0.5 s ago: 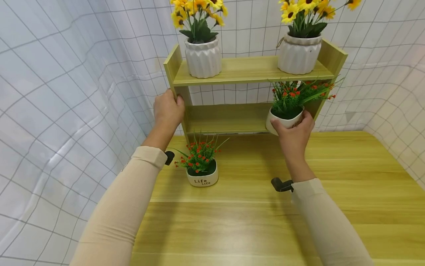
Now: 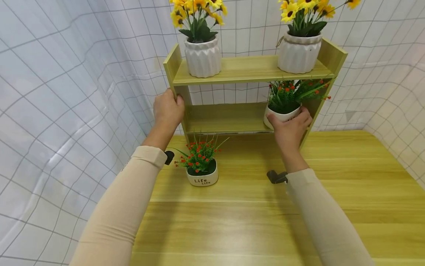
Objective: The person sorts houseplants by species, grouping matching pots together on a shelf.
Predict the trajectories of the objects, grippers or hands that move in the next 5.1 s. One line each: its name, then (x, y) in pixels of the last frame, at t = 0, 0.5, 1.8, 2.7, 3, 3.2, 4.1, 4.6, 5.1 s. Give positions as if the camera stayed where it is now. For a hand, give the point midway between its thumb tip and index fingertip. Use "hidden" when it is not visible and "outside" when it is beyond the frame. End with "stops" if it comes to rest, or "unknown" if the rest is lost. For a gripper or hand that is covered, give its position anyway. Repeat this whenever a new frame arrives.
white oval pot with red flowers: (202, 166) (202, 166) (202, 166) (202, 166) (202, 166) (202, 166) (202, 165) (206, 165) (216, 159)

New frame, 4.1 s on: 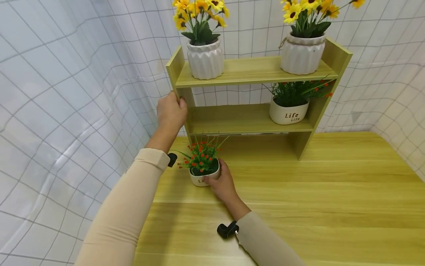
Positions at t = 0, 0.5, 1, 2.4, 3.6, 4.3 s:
white oval pot with red flowers: (205, 166) (209, 167) (219, 160) (223, 118) (214, 107) (213, 106)
right hand: (205, 167) (209, 168) (219, 162) (223, 119) (214, 108) (214, 107)

